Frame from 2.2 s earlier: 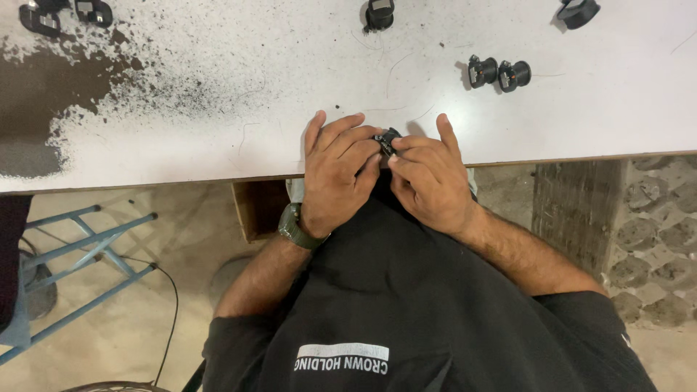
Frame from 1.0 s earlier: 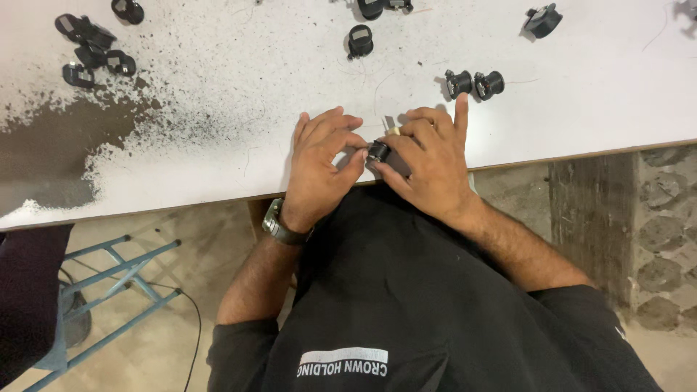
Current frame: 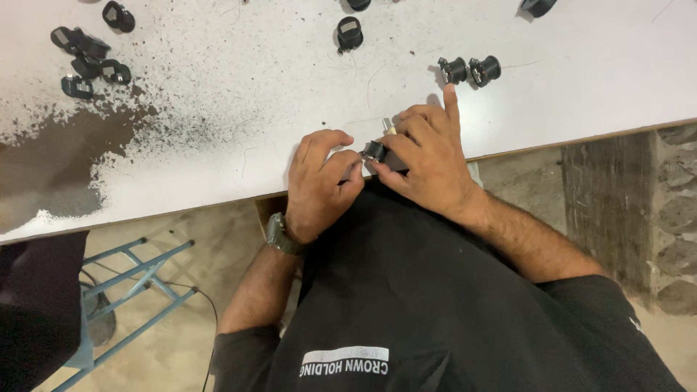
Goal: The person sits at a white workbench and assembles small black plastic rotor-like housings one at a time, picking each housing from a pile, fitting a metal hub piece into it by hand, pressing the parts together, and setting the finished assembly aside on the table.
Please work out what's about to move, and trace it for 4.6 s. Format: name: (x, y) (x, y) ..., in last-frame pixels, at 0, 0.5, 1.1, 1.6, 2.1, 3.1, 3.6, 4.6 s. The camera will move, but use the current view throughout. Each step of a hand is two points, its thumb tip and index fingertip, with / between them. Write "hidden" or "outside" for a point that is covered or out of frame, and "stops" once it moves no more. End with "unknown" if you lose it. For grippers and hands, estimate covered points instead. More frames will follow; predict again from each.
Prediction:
small craft knife: (390, 130) (384, 132) (382, 179) (383, 181) (387, 130) (447, 107) (396, 129) (395, 177)
black plastic housing: (374, 152) (370, 156) (365, 157) (366, 157) (466, 88) hidden hidden hidden
black plastic housing: (350, 34) (350, 34) (350, 34) (350, 34) (339, 64) (320, 119) (294, 110) (294, 110)
black plastic housing: hidden hidden hidden hidden hidden (346, 104) (327, 65) (327, 65)
left hand: (356, 165)/(355, 158) (352, 159)/(348, 156) (351, 166)/(342, 166) (356, 167)/(348, 168) unknown
right hand: (376, 166)/(383, 141) (373, 169)/(378, 145) (381, 185)/(380, 181) (377, 176)/(375, 174) (415, 134)/(403, 124) (451, 134)/(437, 125) (383, 170)/(392, 144) (388, 175)/(388, 168)

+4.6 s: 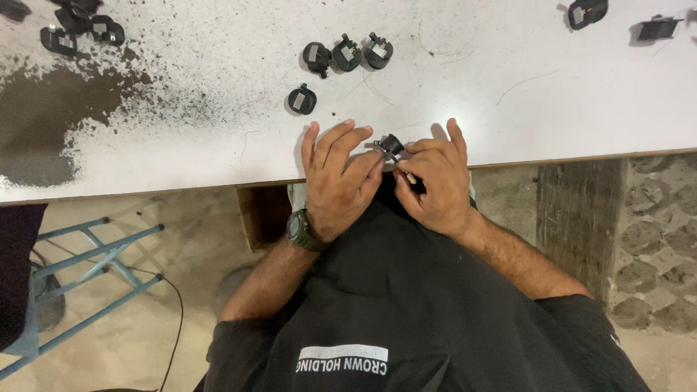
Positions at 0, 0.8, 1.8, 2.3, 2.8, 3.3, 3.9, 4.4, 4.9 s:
small craft knife: (408, 175) (406, 173) (419, 150) (418, 121) (417, 121) (416, 122) (417, 146) (404, 175) (422, 164)
black plastic housing: (390, 147) (387, 142) (385, 142) (390, 141) (391, 142) (390, 144) (391, 143) (392, 146) (409, 127)
left hand: (377, 162)/(377, 154) (373, 156)/(373, 153) (366, 150)/(359, 137) (374, 151)/(373, 144) (380, 149)/(379, 138) (381, 155)/(384, 151) (376, 152)/(370, 148) (376, 157)/(369, 152) (369, 142)/(355, 140)
right hand: (400, 173)/(404, 166) (398, 167)/(401, 166) (412, 160)/(407, 155) (392, 158)/(404, 134) (393, 157)/(406, 134) (395, 158)/(407, 134) (408, 163)/(407, 149) (396, 172)/(398, 163) (412, 151)/(414, 142)

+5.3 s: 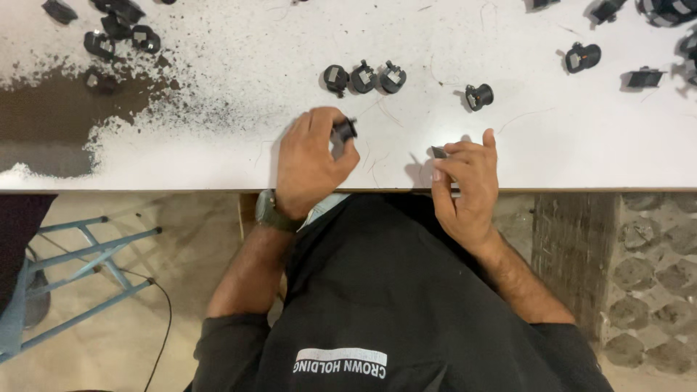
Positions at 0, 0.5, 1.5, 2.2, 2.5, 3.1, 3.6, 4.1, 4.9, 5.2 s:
small craft knife: (439, 155) (386, 139) (424, 173) (409, 187) (408, 186) (396, 186) (428, 154) (422, 140) stops
black plastic housing: (343, 130) (367, 166) (398, 159) (396, 159) (396, 158) (389, 160) (394, 156) stops
left hand: (349, 141)/(342, 120) (350, 172)/(365, 159) (386, 174)/(386, 162) (385, 174)/(385, 171) (383, 170)/(383, 163) (375, 170)/(376, 165) (378, 167)/(375, 143) (378, 159)/(378, 155) (379, 165)/(382, 162) (381, 163)/(383, 163)
right hand: (438, 169)/(436, 162) (381, 182)/(379, 151) (416, 183)/(415, 175) (400, 181)/(404, 175) (400, 180)/(403, 176) (395, 178)/(394, 181) (416, 176)/(415, 164) (401, 170)/(413, 150) stops

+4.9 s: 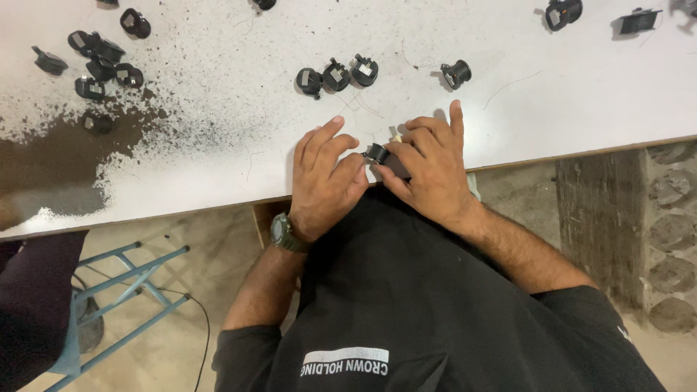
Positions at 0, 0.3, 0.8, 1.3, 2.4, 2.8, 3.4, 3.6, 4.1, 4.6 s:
small craft knife: (395, 136) (396, 137) (396, 138) (396, 139) (394, 177) (436, 128) (391, 134) (391, 139) (403, 137) (400, 183)
black plastic housing: (376, 154) (374, 154) (374, 155) (377, 159) (390, 156) (461, 91) stops
black plastic housing: (308, 81) (308, 81) (308, 81) (308, 81) (308, 81) (304, 74) (367, 151) (371, 158) (375, 154) (368, 159)
black plastic housing: (335, 75) (335, 75) (335, 75) (335, 75) (335, 75) (329, 47) (294, 29) stops
left hand: (357, 163)/(358, 161) (358, 162)/(359, 161) (362, 165)/(362, 163) (358, 165)/(357, 158) (374, 170)/(367, 165) (378, 101)/(339, 90) (373, 168)/(362, 145) (377, 170)/(366, 151) (359, 172)/(358, 165) (349, 195)/(343, 178)
right hand: (380, 170)/(390, 148) (380, 170)/(390, 148) (380, 171)/(389, 148) (384, 176)/(389, 150) (392, 174)/(391, 173) (441, 139)/(441, 130) (381, 175)/(383, 147) (381, 172)/(384, 152) (388, 168)/(393, 150) (392, 181)/(392, 173)

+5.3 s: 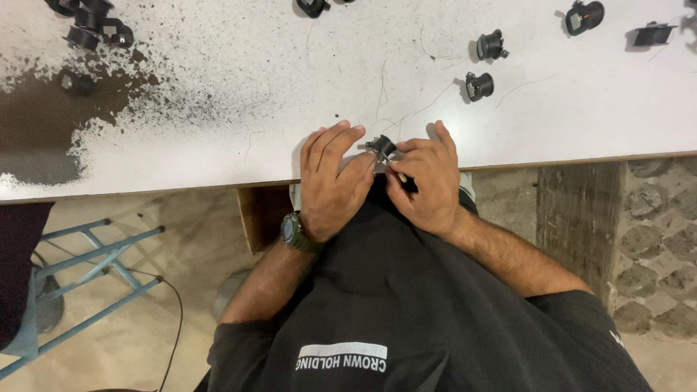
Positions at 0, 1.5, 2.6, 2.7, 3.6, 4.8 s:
small craft knife: (400, 175) (383, 165) (407, 139) (406, 138) (404, 135) (419, 164)
black plastic housing: (382, 147) (375, 145) (387, 158) (386, 158) (390, 158) (409, 134)
left hand: (370, 161)/(367, 157) (360, 162)/(358, 155) (369, 163)/(368, 156) (371, 165)/(370, 146) (375, 160)/(375, 152) (379, 148)/(372, 140)
right hand: (391, 170)/(396, 164) (388, 168)/(386, 168) (390, 170)/(401, 151) (389, 168)/(401, 151) (394, 172)/(401, 147) (413, 154)/(416, 149)

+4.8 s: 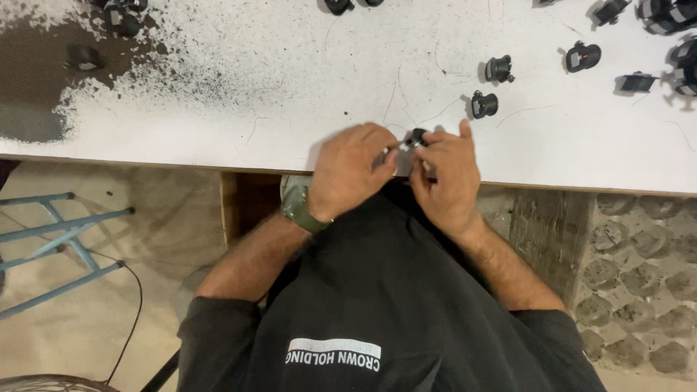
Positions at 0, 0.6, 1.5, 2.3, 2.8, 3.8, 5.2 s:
small craft knife: (426, 167) (433, 140) (411, 127) (414, 124) (404, 173) stops
black plastic housing: (417, 138) (493, 103) stops
black plastic housing: (338, 4) (339, 79) (388, 152) (390, 146) (390, 147) (390, 144) (387, 142)
left hand: (391, 146)/(386, 138) (346, 77)/(359, 58) (395, 167)/(392, 133) (365, 186)/(361, 177) (381, 162)/(381, 155) (381, 153)/(380, 151) (372, 157)/(372, 149)
right hand: (421, 157)/(426, 152) (433, 158)/(425, 148) (396, 169)/(405, 142) (389, 160)/(408, 137) (403, 178)/(406, 167) (397, 167)/(401, 160) (396, 167)/(400, 163)

